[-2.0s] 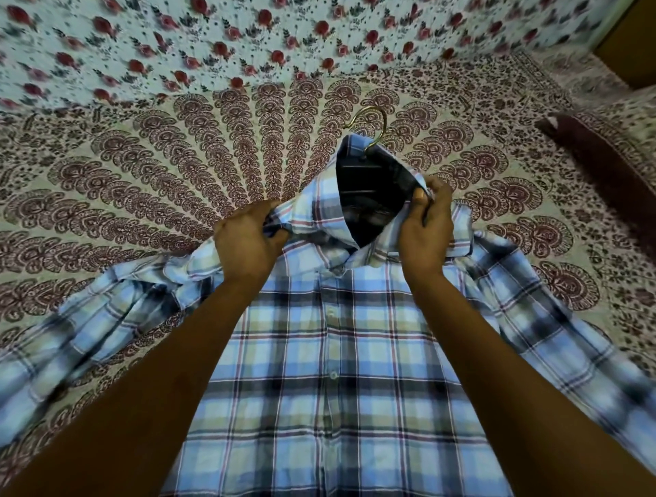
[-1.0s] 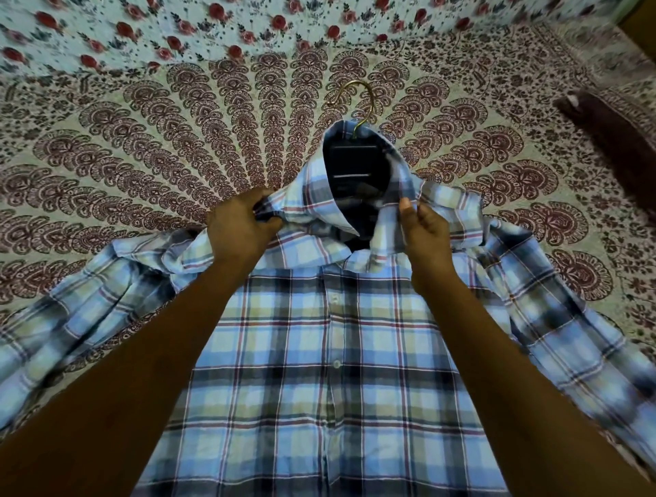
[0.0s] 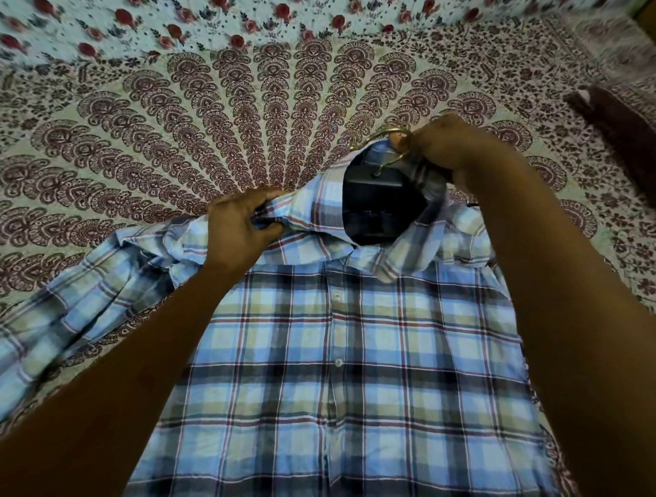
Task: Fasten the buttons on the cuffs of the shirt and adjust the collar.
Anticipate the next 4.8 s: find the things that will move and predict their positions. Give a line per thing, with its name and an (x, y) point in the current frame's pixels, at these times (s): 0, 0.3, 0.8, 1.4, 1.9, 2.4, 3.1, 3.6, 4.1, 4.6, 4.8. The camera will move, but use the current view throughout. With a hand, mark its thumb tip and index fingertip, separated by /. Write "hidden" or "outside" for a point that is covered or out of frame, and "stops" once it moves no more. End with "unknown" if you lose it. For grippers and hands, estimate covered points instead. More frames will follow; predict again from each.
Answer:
black hanger with gold hook: (375, 191) (380, 205) (369, 197) (360, 217) (360, 212) (355, 210) (356, 201) (355, 197) (355, 192) stops
left hand: (285, 219)/(285, 191) (296, 227)/(295, 196) (291, 237)/(294, 209) (358, 167)/(354, 167) (332, 183)/(328, 188) (287, 207)/(269, 206) (273, 254)/(281, 257) (286, 261)/(298, 254) (279, 236)/(280, 235) (290, 233)/(294, 216) (295, 225)/(293, 191)
right hand: (387, 142)/(400, 156) (377, 158)/(379, 180) (405, 179)/(396, 221) (396, 193)/(392, 226) (397, 189)/(393, 221) (393, 182)/(401, 223) (395, 180)/(397, 222) (394, 179)/(403, 219) (397, 179)/(401, 216) (400, 233)/(406, 199) (405, 221)/(410, 197)

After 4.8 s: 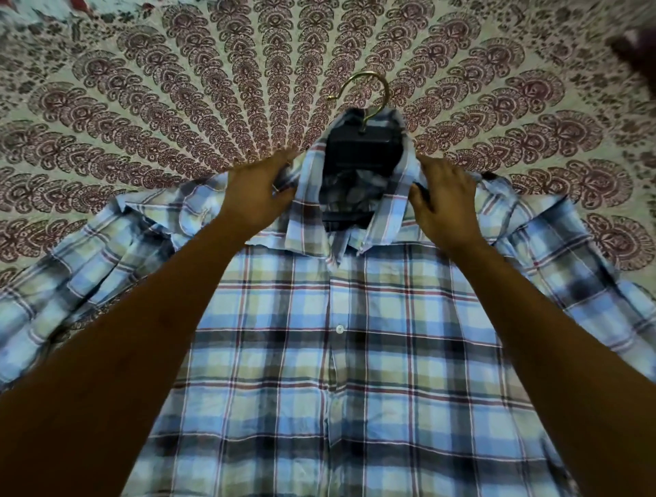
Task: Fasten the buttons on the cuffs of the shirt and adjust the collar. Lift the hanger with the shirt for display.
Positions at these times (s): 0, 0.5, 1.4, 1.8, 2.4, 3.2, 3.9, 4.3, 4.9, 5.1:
blue plaid shirt: (339, 326) (340, 378) hidden hidden hidden hidden hidden hidden hidden hidden
black hanger with gold hook: (363, 148) outside hidden hidden hidden hidden hidden hidden hidden hidden
left hand: (294, 187)/(292, 151) (205, 119)/(201, 83) unknown
right hand: (414, 182)/(421, 156) (489, 62)/(499, 12) unknown

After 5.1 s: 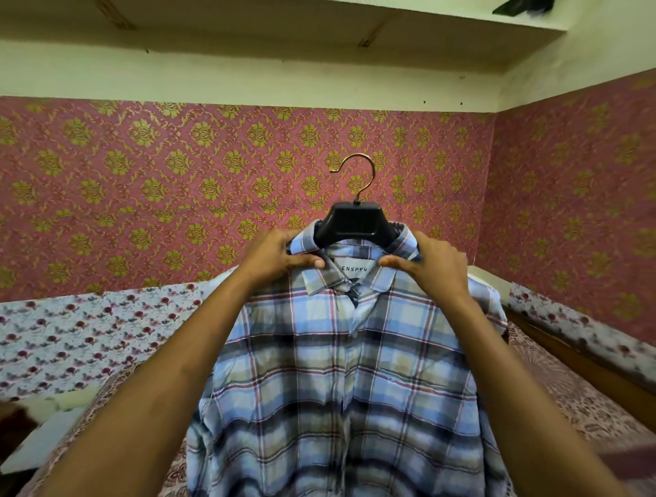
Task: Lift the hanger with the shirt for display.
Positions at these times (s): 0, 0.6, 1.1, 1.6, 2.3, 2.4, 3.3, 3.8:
blue plaid shirt: (346, 371) (358, 379) outside hidden hidden hidden hidden hidden
black hanger with gold hook: (356, 220) (384, 217) outside hidden hidden hidden hidden hidden
left hand: (329, 260)/(316, 256) (329, 253)/(315, 261) outside/(643, 326) unknown
right hand: (379, 259)/(404, 225) (410, 260)/(465, 266) outside unknown

